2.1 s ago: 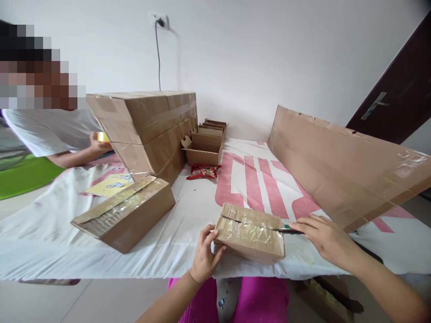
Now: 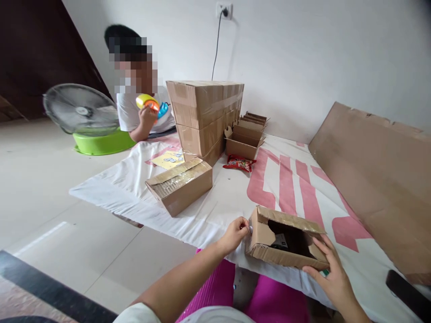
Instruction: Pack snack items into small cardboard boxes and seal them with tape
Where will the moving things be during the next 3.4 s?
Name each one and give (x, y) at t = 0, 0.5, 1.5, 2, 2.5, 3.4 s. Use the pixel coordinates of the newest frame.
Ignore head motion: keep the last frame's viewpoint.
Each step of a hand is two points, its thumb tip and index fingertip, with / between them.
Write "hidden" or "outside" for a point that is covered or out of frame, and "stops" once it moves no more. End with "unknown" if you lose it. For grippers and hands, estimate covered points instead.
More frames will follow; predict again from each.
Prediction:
small taped cardboard box: (288, 241) (291, 246) (283, 243) (283, 245) (286, 249) (281, 248)
left hand: (251, 228)/(247, 228) (263, 277)/(267, 283) (263, 259)/(267, 265) (260, 260)/(267, 266) (274, 247)/(274, 244) (263, 245)/(259, 225)
right hand: (307, 261)/(314, 240) (287, 320)/(295, 273) outside outside (389, 301)/(392, 306) (319, 252)/(318, 250)

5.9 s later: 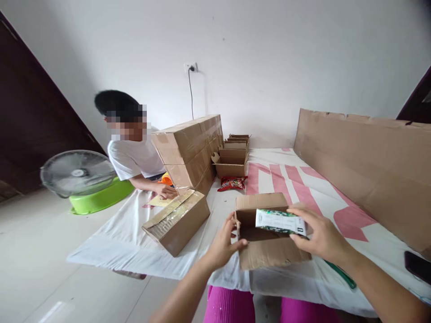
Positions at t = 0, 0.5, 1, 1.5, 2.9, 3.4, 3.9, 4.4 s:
small taped cardboard box: (268, 233) (242, 204) (242, 204) (242, 204) (245, 205) stops
green and white drink carton: (280, 223) (286, 267) (288, 267) (298, 192) (259, 252) stops
left hand: (245, 240)/(242, 226) (250, 252)/(254, 240) (269, 277)/(270, 250) (283, 197)/(278, 180) (220, 197)/(220, 197) (225, 201)/(224, 200) (233, 201)/(231, 196) (232, 205)/(231, 201)
right hand: (296, 233)/(287, 212) (302, 279)/(292, 257) (304, 283)/(300, 253) (308, 196)/(304, 189) (267, 259)/(269, 240) (267, 258)/(269, 240) (268, 238)/(267, 226) (264, 205)/(260, 204)

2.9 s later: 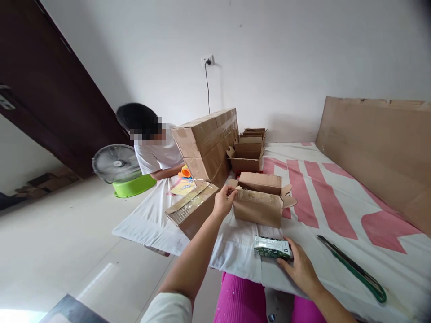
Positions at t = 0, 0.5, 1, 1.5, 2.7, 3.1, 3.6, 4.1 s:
left hand: (235, 191)/(235, 190) (240, 195)/(239, 194) (247, 195)/(246, 191) (247, 199)/(245, 195) (274, 199)/(273, 199) (268, 200)/(268, 202) (278, 202)/(277, 202) (272, 203)/(271, 202)
right hand: (281, 256)/(283, 238) (281, 255)/(284, 237) (283, 236)/(283, 224) (279, 201)/(275, 200) (277, 198)/(274, 199) (280, 198)/(278, 200) stops

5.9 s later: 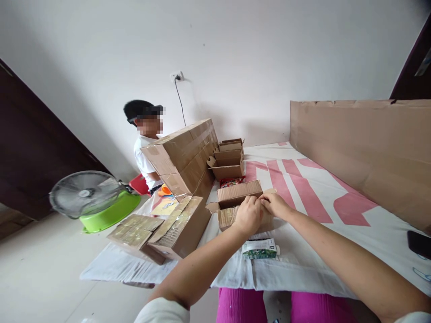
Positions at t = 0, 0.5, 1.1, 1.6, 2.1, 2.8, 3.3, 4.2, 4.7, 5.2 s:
green utility knife: hidden hidden hidden hidden hidden (309, 226) (275, 225) (271, 228) (271, 222) (270, 216)
left hand: (260, 209)/(261, 206) (257, 210)/(259, 209) (255, 210)/(258, 210) (255, 210)/(257, 211) (253, 215)/(253, 205) (252, 217)/(252, 213) (251, 232)/(254, 211) (251, 231)/(252, 210) (251, 232)/(252, 210) (254, 234)/(252, 206)
right hand: (261, 201)/(256, 202) (262, 201)/(256, 202) (262, 202)/(256, 203) (261, 203)/(256, 205) (267, 203)/(260, 198) (311, 232)/(306, 221) (284, 234)/(274, 223) (278, 232)/(269, 219) (277, 225)/(266, 213) (269, 222)/(263, 207)

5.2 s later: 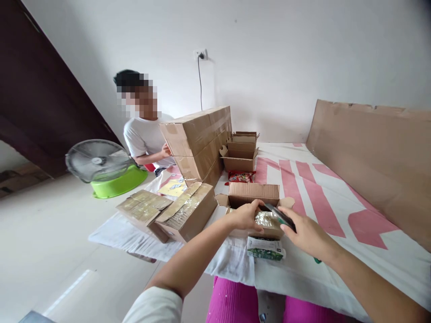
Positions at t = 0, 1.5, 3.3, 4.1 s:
green utility knife: (285, 219) (284, 215) (283, 214) (325, 269)
left hand: (264, 234)/(264, 204) (265, 221)/(263, 218) (238, 218)/(242, 217) (279, 309)/(289, 288)
right hand: (283, 225)/(277, 208) (275, 217)/(276, 210) (273, 214)/(273, 208) (317, 275)/(318, 270)

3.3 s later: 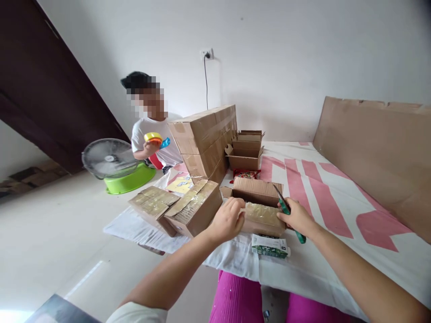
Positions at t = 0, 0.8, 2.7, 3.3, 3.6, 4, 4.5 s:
small taped cardboard box: (259, 209) (255, 209) (258, 217) (257, 218) (258, 220) (258, 221) (260, 223)
green utility knife: (288, 213) (331, 269) (361, 273) (281, 195) (260, 191) (266, 198) (285, 209)
left hand: (243, 215)/(248, 214) (284, 305)/(293, 286) (233, 203)/(239, 206) (236, 208)/(241, 212) (237, 208)/(242, 212) (239, 207)/(245, 208) (244, 208)/(248, 209)
right hand: (278, 212)/(279, 207) (323, 274)/(323, 269) (348, 272)/(353, 269) (282, 202)/(276, 199) (259, 199)/(257, 195) (264, 205)/(263, 203) (282, 218)/(282, 217)

